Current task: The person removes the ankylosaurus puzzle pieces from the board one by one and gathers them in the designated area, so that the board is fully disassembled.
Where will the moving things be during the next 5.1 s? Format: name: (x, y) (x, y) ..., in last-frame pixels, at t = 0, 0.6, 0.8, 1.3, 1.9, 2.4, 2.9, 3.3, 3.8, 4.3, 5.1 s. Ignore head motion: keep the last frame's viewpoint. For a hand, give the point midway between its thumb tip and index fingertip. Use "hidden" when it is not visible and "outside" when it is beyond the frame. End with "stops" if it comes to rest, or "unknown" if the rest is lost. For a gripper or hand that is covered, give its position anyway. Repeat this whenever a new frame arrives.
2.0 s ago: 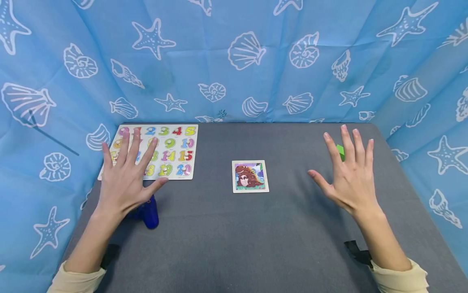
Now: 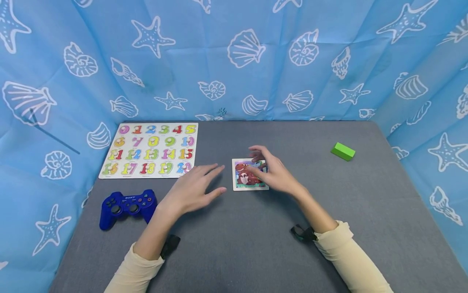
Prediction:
purple and red corner puzzle piece: (240, 166) (240, 166) (240, 165) (239, 166) (239, 166) (239, 165) (239, 165) (240, 164) (249, 161) (269, 161) (275, 160)
left hand: (229, 178) (239, 186) stops
right hand: (253, 159) (243, 163) (242, 165) (243, 166) (245, 167) (245, 166) (243, 166) (242, 165) (254, 159) (273, 159) (278, 159)

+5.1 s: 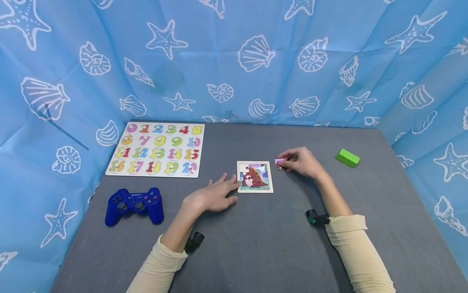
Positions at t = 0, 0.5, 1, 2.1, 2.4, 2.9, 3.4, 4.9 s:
pink and brown edge puzzle piece: (254, 168) (254, 168) (254, 168) (254, 168) (254, 166) (253, 165) (254, 166) (274, 163)
right hand: (283, 162) (281, 162) (274, 164) (252, 169) (252, 169) (253, 169) (255, 168) (276, 164)

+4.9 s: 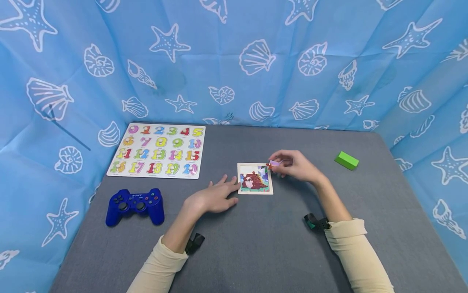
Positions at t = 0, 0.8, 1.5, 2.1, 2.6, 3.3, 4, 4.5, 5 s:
pink and brown edge puzzle piece: (274, 164) (290, 163) stops
right hand: (276, 165) (294, 164) (294, 164) (293, 162) (283, 165) (268, 170) (265, 173) stops

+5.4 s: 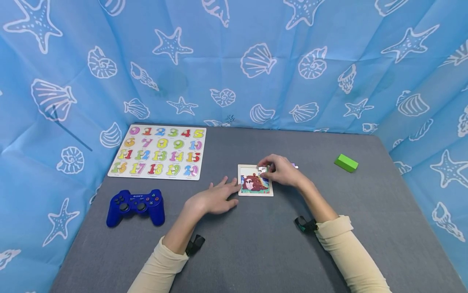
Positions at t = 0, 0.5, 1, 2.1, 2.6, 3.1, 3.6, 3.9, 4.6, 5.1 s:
white and purple corner puzzle piece: (263, 169) (263, 170) (271, 172) (304, 169) stops
right hand: (264, 172) (266, 172) (275, 170) (307, 167) (305, 165) (304, 165) (295, 166) (288, 167) (268, 171) (253, 176)

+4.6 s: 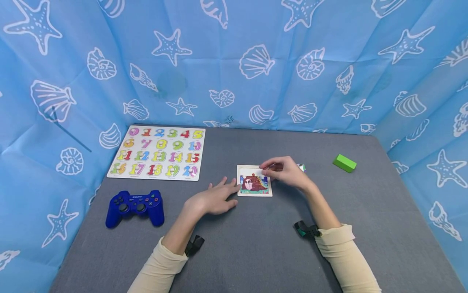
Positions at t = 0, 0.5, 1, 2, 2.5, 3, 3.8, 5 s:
dinosaur face puzzle piece: (245, 181) (245, 181) (244, 180) (245, 180) (244, 180) (254, 176) (279, 176) (280, 177)
right hand: (267, 171) (252, 176) (247, 179) (247, 179) (248, 179) (260, 175) (283, 175) (286, 176)

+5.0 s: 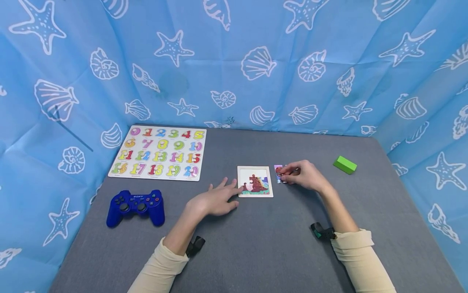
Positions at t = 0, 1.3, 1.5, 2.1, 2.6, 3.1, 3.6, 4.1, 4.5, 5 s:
brown dinosaur body puzzle piece: (255, 181) (255, 181) (255, 181) (255, 180) (255, 180) (256, 179) (257, 179) (262, 180) (277, 178) (290, 176)
right hand: (287, 177) (268, 178) (264, 178) (258, 180) (258, 181) (258, 180) (261, 179) (269, 177) (283, 177) (297, 176)

